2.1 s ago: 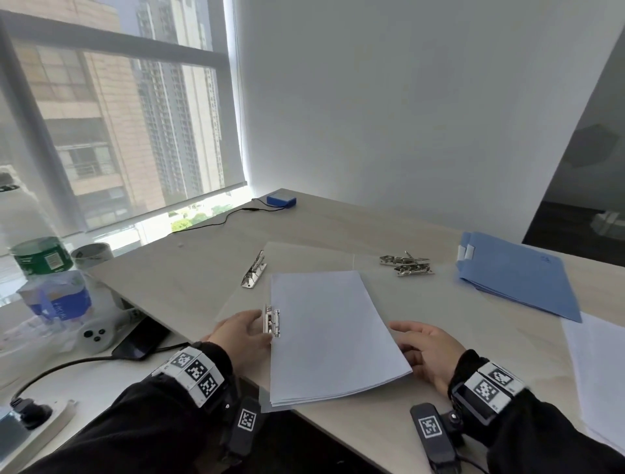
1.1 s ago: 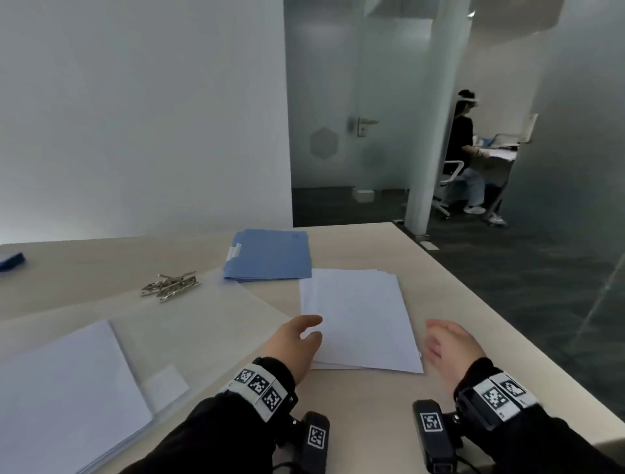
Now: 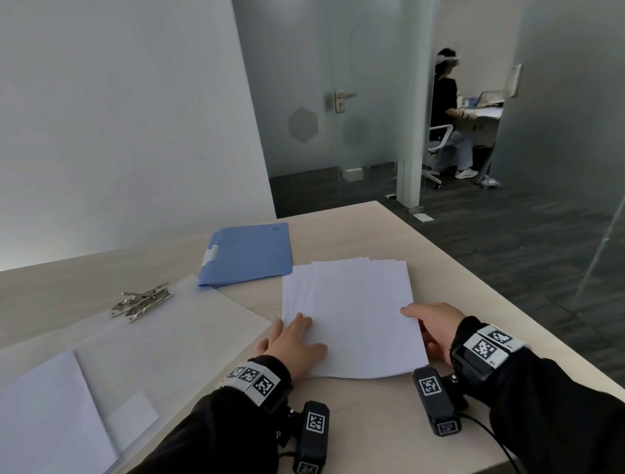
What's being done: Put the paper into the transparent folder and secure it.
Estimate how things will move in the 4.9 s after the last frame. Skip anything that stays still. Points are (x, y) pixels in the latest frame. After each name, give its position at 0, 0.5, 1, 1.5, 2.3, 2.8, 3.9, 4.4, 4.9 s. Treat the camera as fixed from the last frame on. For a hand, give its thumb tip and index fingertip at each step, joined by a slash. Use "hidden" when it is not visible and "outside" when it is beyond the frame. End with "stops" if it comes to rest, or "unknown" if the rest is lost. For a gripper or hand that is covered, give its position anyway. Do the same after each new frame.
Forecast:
transparent folder with metal clips: (105, 389) (105, 389) (105, 389) (105, 389) (105, 389) (47, 452) outside stops
stack of white paper: (41, 425) (41, 425) (41, 425) (41, 425) (41, 425) outside outside stops
stack of white paper: (352, 318) (356, 314) (373, 298) (378, 308) (341, 324) (216, 357) (150, 450) (159, 436) (184, 415)
left hand: (323, 347)/(312, 317) (324, 343)/(308, 311) (299, 292)/(299, 285) (310, 310)/(323, 309) (190, 340)/(180, 332) (115, 407)/(154, 410) (68, 459)/(93, 448) (78, 454)/(92, 446) (108, 428)/(106, 427)
right hand: (405, 310)/(402, 323) (411, 326)/(404, 323) (431, 318)/(419, 313) (432, 343)/(419, 326) (394, 329)/(381, 320) (264, 355)/(251, 345) (147, 336)/(146, 319) (232, 323)/(228, 316) (232, 338)/(227, 338)

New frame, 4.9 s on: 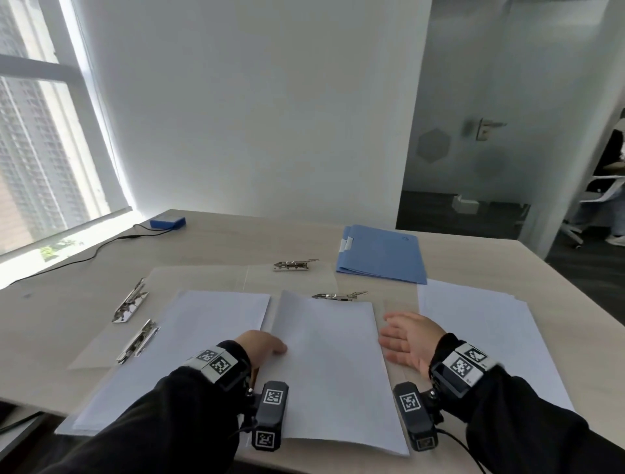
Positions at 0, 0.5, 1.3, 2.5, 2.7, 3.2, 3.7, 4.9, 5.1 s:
transparent folder with metal clips: (261, 352) (261, 352) (261, 352) (261, 352) (261, 352) (261, 352) (261, 352) (336, 277) (338, 288)
stack of white paper: (186, 344) (186, 344) (186, 344) (186, 344) (186, 344) (186, 344) (186, 344) (278, 271) (280, 275)
stack of white paper: (330, 366) (330, 369) (336, 366) (333, 368) (333, 368) (333, 368) (333, 368) (397, 281) (400, 292)
left hand: (286, 349)/(280, 349) (285, 332)/(282, 337) (274, 323)/(278, 323) (265, 334)/(273, 321) (265, 335)/(274, 322) (266, 334)/(275, 321) (268, 336)/(276, 325) (310, 327)/(323, 346) (308, 318)/(307, 321)
right hand: (389, 320)/(382, 319) (389, 316)/(384, 315) (387, 309)/(384, 312) (328, 306)/(319, 282) (323, 315)/(315, 288) (328, 298)/(322, 282) (400, 335)/(392, 334) (452, 322)/(438, 307) (457, 331)/(440, 319)

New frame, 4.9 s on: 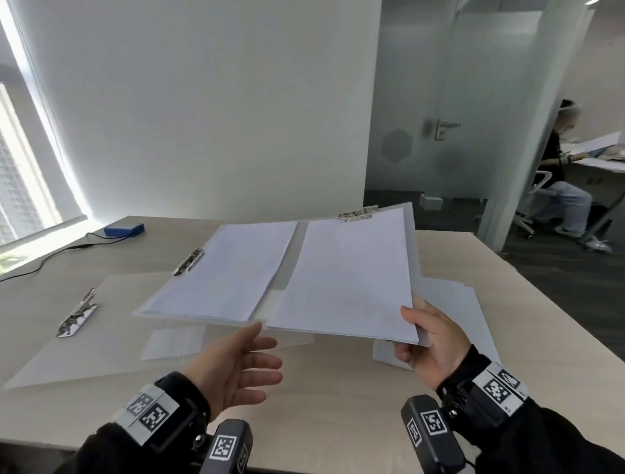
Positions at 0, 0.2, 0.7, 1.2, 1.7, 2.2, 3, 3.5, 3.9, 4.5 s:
transparent folder with metal clips: (283, 274) (288, 285) (350, 263) (364, 264) (344, 245) (333, 248) stops
stack of white paper: (229, 272) (234, 276) (346, 259) (367, 263) (344, 244) (333, 247) stops
stack of white paper: (350, 276) (354, 286) (361, 313) (390, 311) hidden hidden hidden hidden hidden hidden
stack of white paper: (454, 308) (454, 308) (454, 308) (454, 308) (454, 308) (454, 308) (454, 308) (438, 342) (441, 345) (446, 340)
left hand: (262, 325)/(276, 343) (261, 317)/(261, 319) (277, 295)/(286, 279) (347, 289)/(347, 285) (337, 257)/(338, 258) (344, 287)/(351, 281) (396, 339)/(383, 309) (398, 342)/(385, 309) (401, 346)/(391, 314) (399, 343)/(384, 311)
right hand: (396, 310)/(385, 297) (402, 319)/(388, 308) (395, 307)/(386, 301) (412, 288)/(399, 284) (432, 292)/(415, 283) (467, 287)/(456, 281) (522, 331)/(510, 331) (502, 336)/(495, 333) (494, 340)/(488, 339) (499, 342)/(493, 336)

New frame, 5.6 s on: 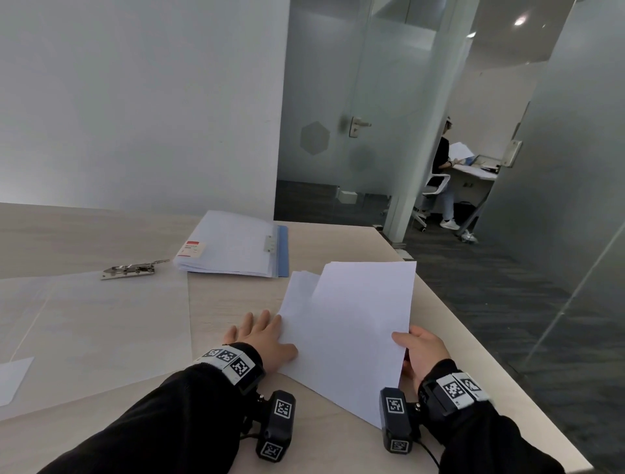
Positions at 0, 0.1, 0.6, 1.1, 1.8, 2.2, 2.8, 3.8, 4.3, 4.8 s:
transparent folder with metal clips: (33, 332) (33, 332) (33, 332) (33, 332) (41, 341) (76, 378) (70, 364) stops
stack of white paper: (353, 334) (353, 333) (354, 305) (341, 314) (240, 300) (198, 287) outside outside outside outside
left hand: (293, 349)/(278, 314) (293, 341)/(276, 308) (287, 284)/(300, 285) (274, 312)/(289, 310) (85, 365)/(92, 350) (73, 461)/(132, 418) outside outside outside outside
right hand: (391, 341)/(384, 331) (395, 340)/(388, 331) (410, 323)/(398, 308) (381, 348)/(371, 335) (284, 336)/(271, 326) (224, 324)/(212, 315) (43, 404)/(27, 399) (43, 419)/(21, 416) (37, 419)/(18, 412) (39, 418)/(23, 411)

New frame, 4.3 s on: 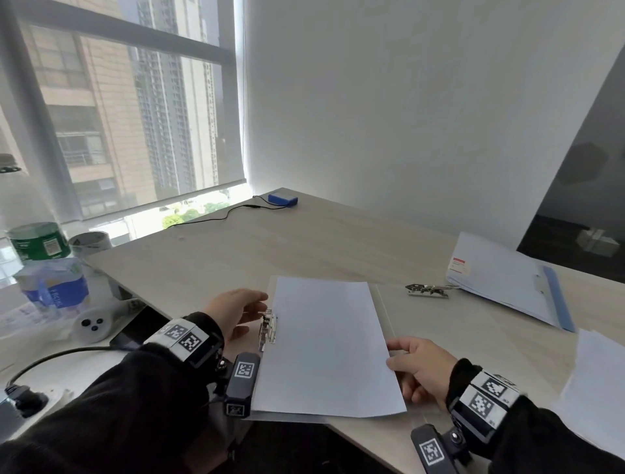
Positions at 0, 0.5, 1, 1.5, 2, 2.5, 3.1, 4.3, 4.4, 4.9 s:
transparent folder with metal clips: (390, 332) (390, 332) (390, 332) (390, 332) (390, 332) (390, 332) (390, 332) (390, 332) (390, 332) (432, 356)
stack of white paper: (325, 344) (326, 344) (334, 324) (334, 324) (334, 324) (334, 324) (334, 324) (334, 324) (334, 324) (342, 341)
stack of white paper: (596, 389) (596, 389) (596, 389) (596, 389) (596, 389) (593, 415) outside (599, 356) (603, 361) (610, 359)
left hand: (258, 295)/(267, 298) (267, 338)/(266, 313) (271, 311)/(270, 299) (506, 359)/(513, 356) (624, 399)/(593, 384) (615, 392)/(585, 386) outside (509, 345)/(521, 333) (472, 345)/(475, 336) (486, 393)/(491, 384)
right hand: (387, 362)/(376, 351) (386, 362)/(376, 351) (397, 353)/(388, 347) outside outside outside outside outside outside outside

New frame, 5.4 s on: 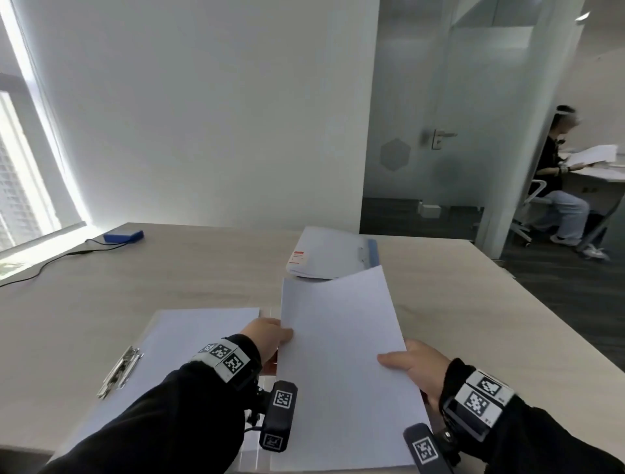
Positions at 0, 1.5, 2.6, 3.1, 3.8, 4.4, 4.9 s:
transparent folder with metal clips: (267, 376) (267, 376) (267, 376) (267, 376) (267, 376) (264, 362) (264, 310)
stack of white paper: (176, 357) (176, 357) (176, 357) (176, 357) (176, 357) (176, 357) (196, 315)
stack of white paper: (347, 366) (336, 380) (336, 380) (336, 380) (336, 380) (332, 376) (335, 309)
left hand: (291, 337)/(297, 338) (264, 324)/(266, 315) (267, 329)/(276, 311) (271, 326)/(276, 310) (276, 323)/(276, 312) (273, 316)/(279, 316) (262, 309)/(278, 305)
right hand: (381, 361)/(373, 358) (347, 297)/(345, 299) (323, 313)/(304, 295) (317, 312)/(312, 293) (389, 331)/(391, 333) (391, 382)/(372, 362) (387, 331)/(367, 298)

